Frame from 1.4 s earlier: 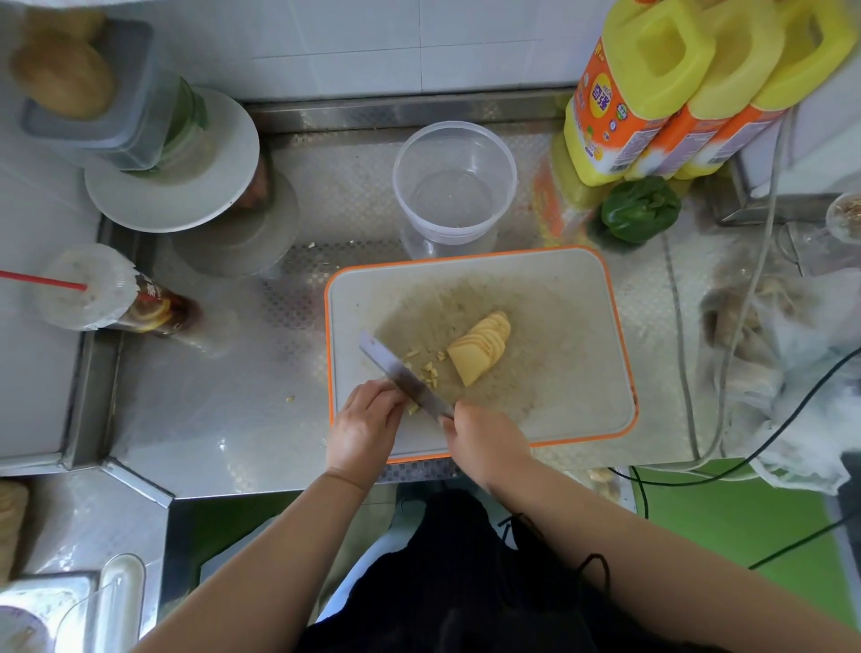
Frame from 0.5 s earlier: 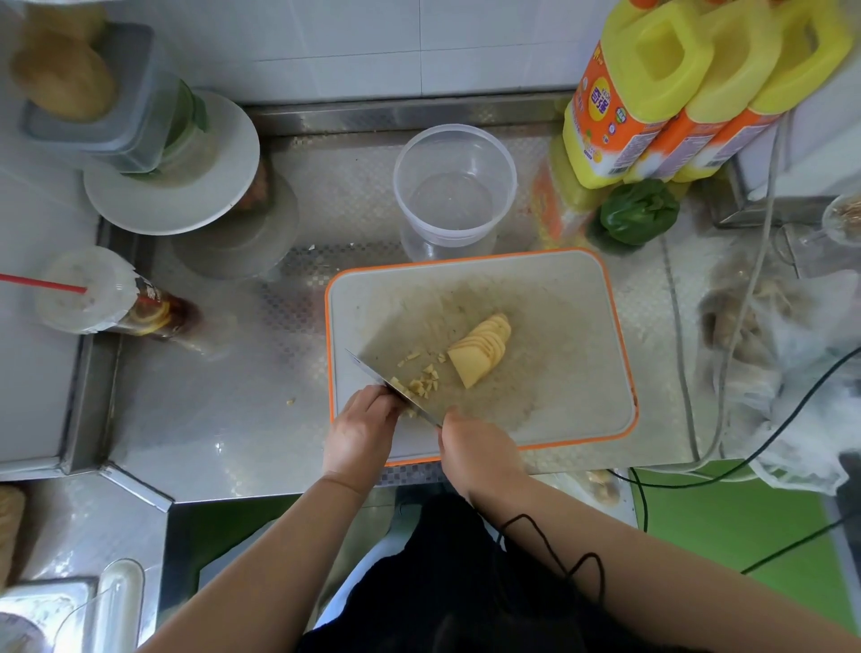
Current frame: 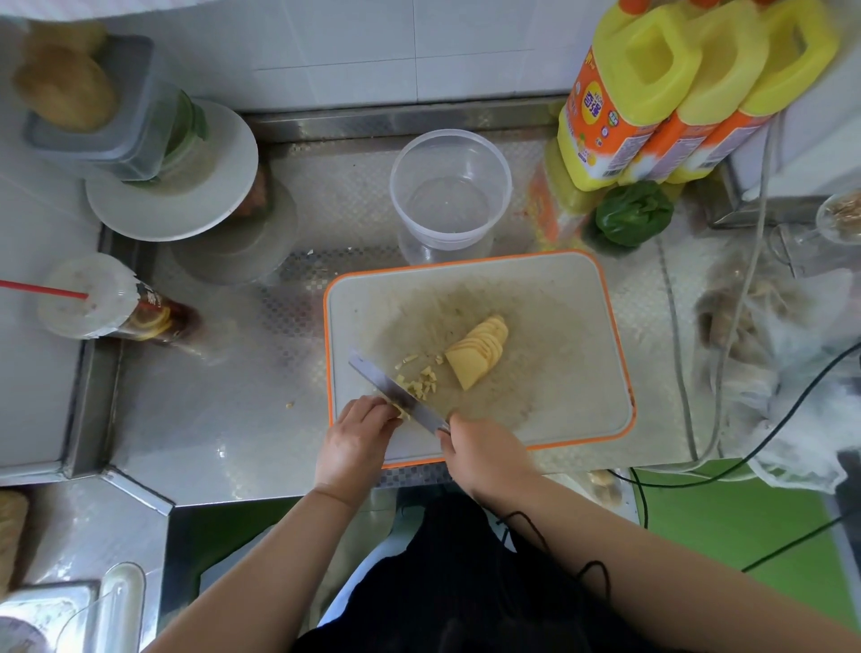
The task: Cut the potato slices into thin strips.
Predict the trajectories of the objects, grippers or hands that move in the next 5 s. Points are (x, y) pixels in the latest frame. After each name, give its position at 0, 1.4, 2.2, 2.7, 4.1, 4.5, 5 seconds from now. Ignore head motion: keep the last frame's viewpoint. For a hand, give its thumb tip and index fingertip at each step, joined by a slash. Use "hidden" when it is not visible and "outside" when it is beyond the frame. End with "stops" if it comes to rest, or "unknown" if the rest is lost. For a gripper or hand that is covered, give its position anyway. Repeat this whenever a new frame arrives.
steel cleaver with black handle: (402, 397) (441, 346) (442, 345) (436, 359) (493, 383) (506, 358) (501, 350)
left hand: (394, 416)/(392, 416) (387, 421)/(417, 359) (400, 420)/(422, 366) (396, 377)/(397, 371) (438, 377)/(417, 340) (400, 354)/(406, 341) (396, 401)/(401, 348)
right hand: (442, 425)/(452, 433) (470, 385)/(491, 403) (469, 381)/(489, 401) (464, 391)/(492, 379) (529, 430)/(550, 404) (545, 408)/(564, 391) (536, 401)/(557, 384)

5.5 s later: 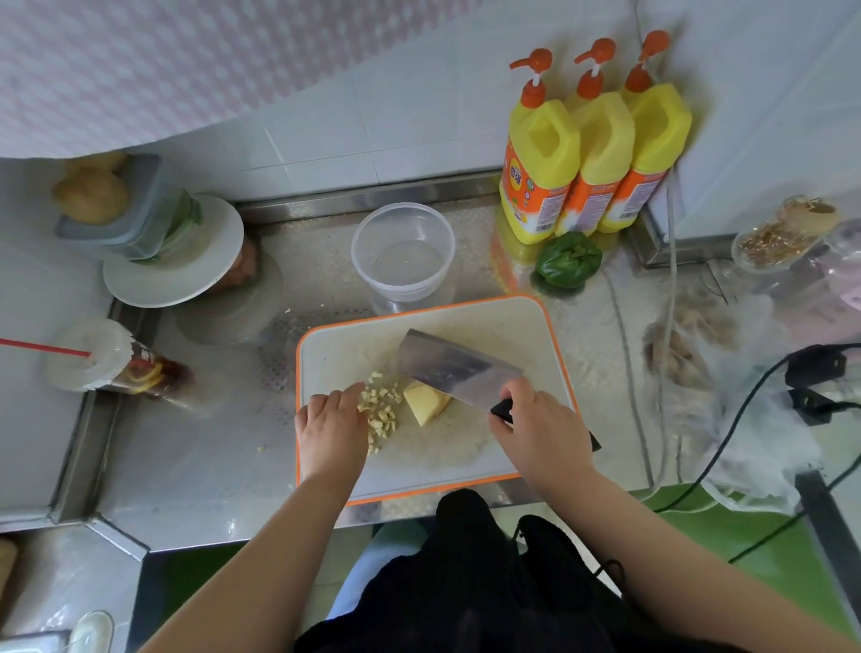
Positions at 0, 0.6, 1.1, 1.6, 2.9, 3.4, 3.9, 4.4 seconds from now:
steel cleaver with black handle: (467, 373) (499, 355) (527, 347) (518, 355) (353, 432) (416, 382) (497, 358) (466, 373)
stack of potato slices: (426, 400) (426, 400) (449, 385) (442, 398) (279, 340) (300, 364) (363, 385) (393, 390)
pile of diced potato: (379, 409) (379, 409) (379, 409) (379, 409) (367, 404) (418, 384) (465, 366) (507, 350)
left hand: (357, 416)/(355, 381) (390, 396)/(397, 366) (424, 418)/(460, 347) (426, 416)/(451, 373) (295, 340)/(281, 335) (310, 364)/(296, 358) (368, 386)/(353, 372) (385, 418)/(382, 391)
right hand: (492, 410)/(508, 396) (524, 394)/(535, 378) (546, 387)/(563, 373) (536, 390)/(550, 380) (390, 448)/(410, 461) (436, 409)/(446, 433) (513, 383)/(525, 401) (493, 399)/(511, 414)

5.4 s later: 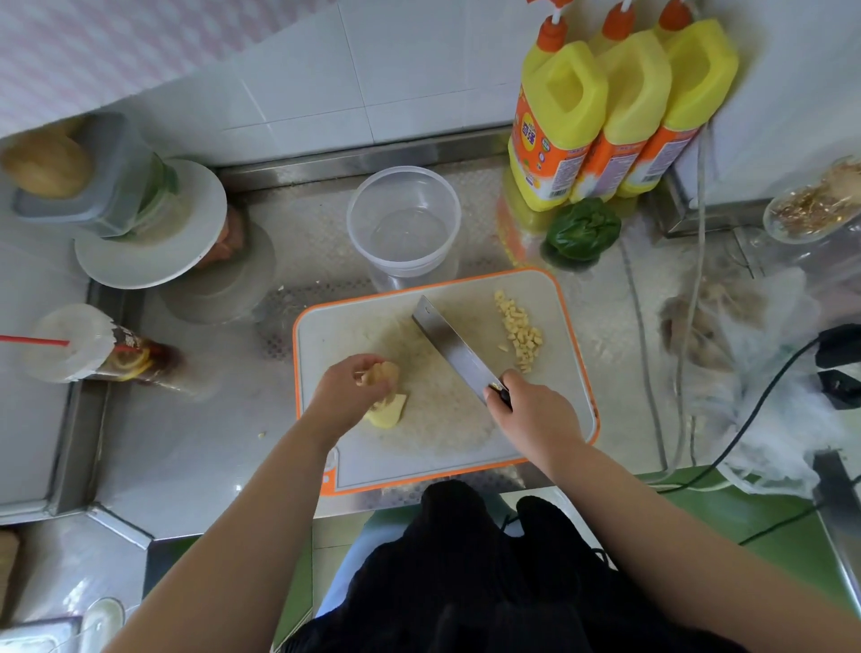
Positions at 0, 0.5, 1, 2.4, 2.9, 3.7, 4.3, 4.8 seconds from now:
steel cleaver with black handle: (461, 354) (456, 353) (455, 361) (514, 381) (478, 385) (436, 399) (437, 393) (435, 390)
stack of potato slices: (382, 377) (372, 386) (367, 382) (343, 364) stops
small batch of potato slices: (386, 412) (386, 412) (386, 412) hidden (402, 400) (408, 405) (430, 410) (426, 403)
left hand: (393, 380)/(388, 363) (388, 390)/(387, 376) (364, 378)/(379, 371) (492, 343)/(491, 327) (401, 392)/(387, 365) (421, 423)/(394, 381) (433, 431)/(421, 398) (433, 412)/(423, 410)
right hand: (491, 387)/(509, 399) (483, 386)/(502, 400) (482, 396)/(501, 407) (527, 419)/(541, 398) (508, 412)/(530, 432) (476, 422)/(487, 432) (475, 421)/(486, 432) (475, 414)/(482, 419)

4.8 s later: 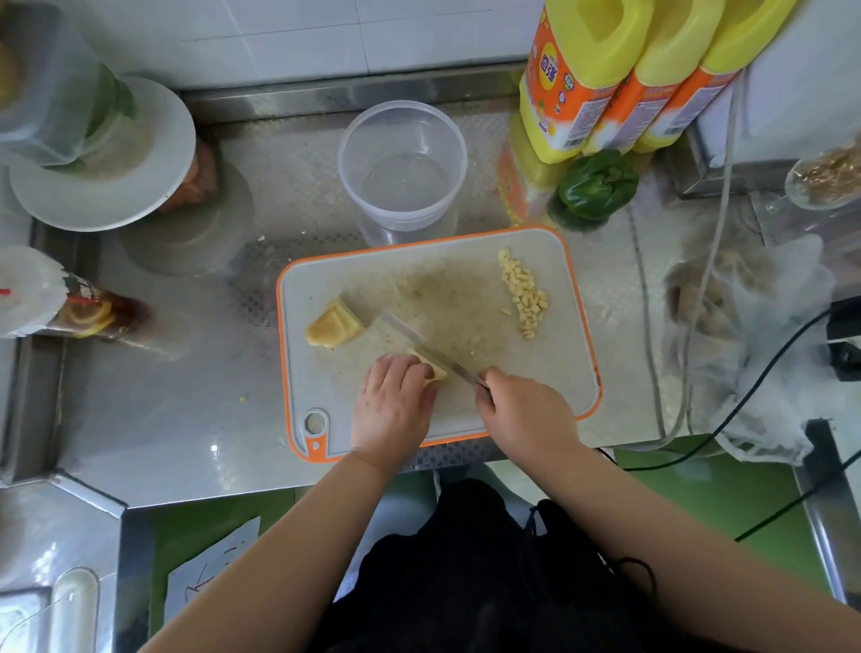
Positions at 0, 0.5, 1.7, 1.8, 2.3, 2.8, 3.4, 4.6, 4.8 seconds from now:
steel cleaver with black handle: (436, 354) (433, 366) (433, 368) (433, 362) (427, 374) (437, 366) (419, 375) (420, 379) (427, 375)
small batch of potato slices: (428, 369) (429, 376) (429, 378) (428, 382) (429, 379) (423, 379) (428, 379) (425, 376) (416, 387)
left hand: (433, 378)/(421, 375) (425, 373)/(423, 372) (417, 379)/(420, 376) (411, 382)/(418, 378) (417, 381)/(415, 379) (411, 385)/(411, 386) (416, 385)/(418, 381) (412, 387)/(412, 386) (407, 391)/(408, 392)
right hand: (479, 381)/(485, 385) (490, 401)/(484, 401) (480, 404)/(477, 404) (474, 394)/(480, 401) (486, 416)/(480, 416) (472, 397)/(481, 407) (480, 423)/(472, 416) (466, 420)/(468, 419) (461, 405)/(471, 417)

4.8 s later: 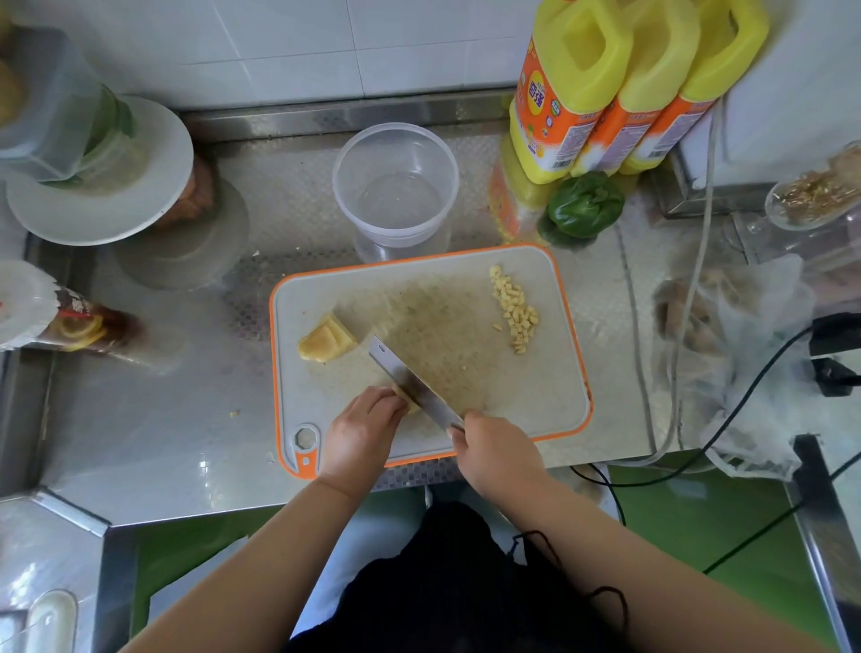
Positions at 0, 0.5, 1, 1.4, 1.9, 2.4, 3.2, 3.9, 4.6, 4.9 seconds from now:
steel cleaver with black handle: (418, 389) (409, 399) (412, 394) (407, 397) (410, 391) (410, 397) (418, 392) (425, 376) (456, 359) (484, 344)
small batch of potato slices: (408, 401) (417, 391) (419, 389) (419, 390) (421, 387) (419, 390) (424, 398) stops
left hand: (399, 406)/(400, 407) (403, 402)/(402, 401) (399, 405)/(400, 406) (399, 403)/(400, 406) (397, 403)/(400, 404) (396, 406)/(399, 403) (394, 415)/(392, 390) (403, 420)/(404, 404) (404, 334)/(401, 331) (392, 422)/(428, 375)
right hand: (452, 420)/(463, 432) (463, 441)/(460, 435) (451, 427)/(460, 437) (458, 441)/(457, 438) (445, 423)/(455, 433) (449, 438)/(455, 441) (453, 430)/(461, 439) (456, 409)/(469, 424) (490, 397)/(503, 385) (515, 382)/(522, 369)

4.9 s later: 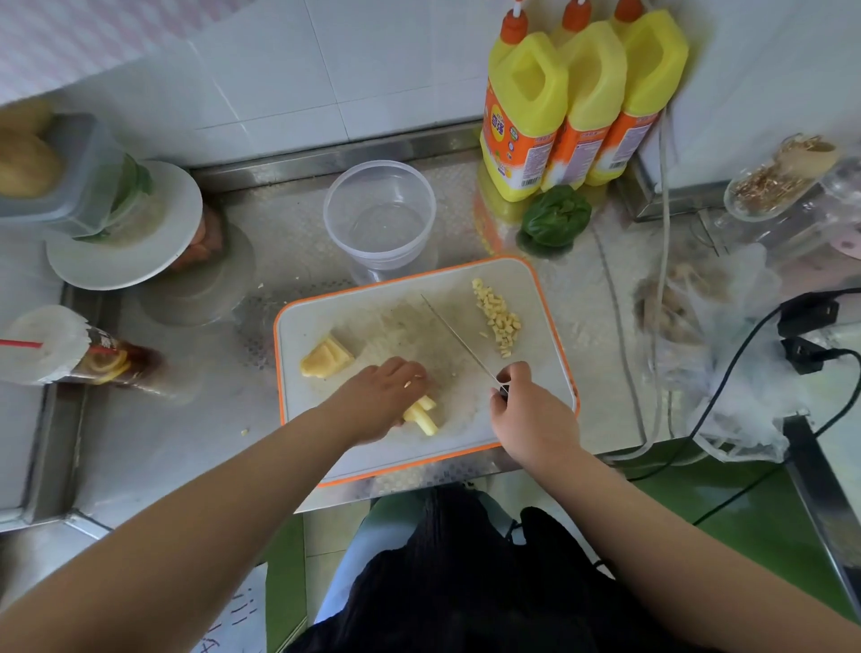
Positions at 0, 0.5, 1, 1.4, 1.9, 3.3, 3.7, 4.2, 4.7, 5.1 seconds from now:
steel cleaver with black handle: (467, 349) (465, 346) (450, 344) (453, 348) (438, 361) (427, 364) (420, 366) (410, 373) (399, 384) (409, 385)
small batch of potato slices: (418, 411) (429, 411) (422, 395) (436, 400) (402, 396) (401, 403) (401, 394) (398, 398) (409, 405) (410, 411)
left hand: (390, 430)/(421, 384) (403, 407)/(416, 377) (410, 410)/(390, 383) (431, 415)/(420, 393) (418, 405)/(386, 374) (427, 434)/(382, 372) (417, 402)/(379, 370) (397, 408)/(383, 393) (403, 400)/(401, 404) (401, 400)/(401, 402)
right hand: (498, 381)/(504, 370) (494, 380)/(500, 367) (477, 376)/(482, 365) (477, 386)/(483, 378) (465, 398)/(470, 389) (457, 399)/(467, 401) (452, 400)/(459, 401) (438, 405)/(455, 417) (454, 414)/(458, 421) (447, 411)/(460, 423)

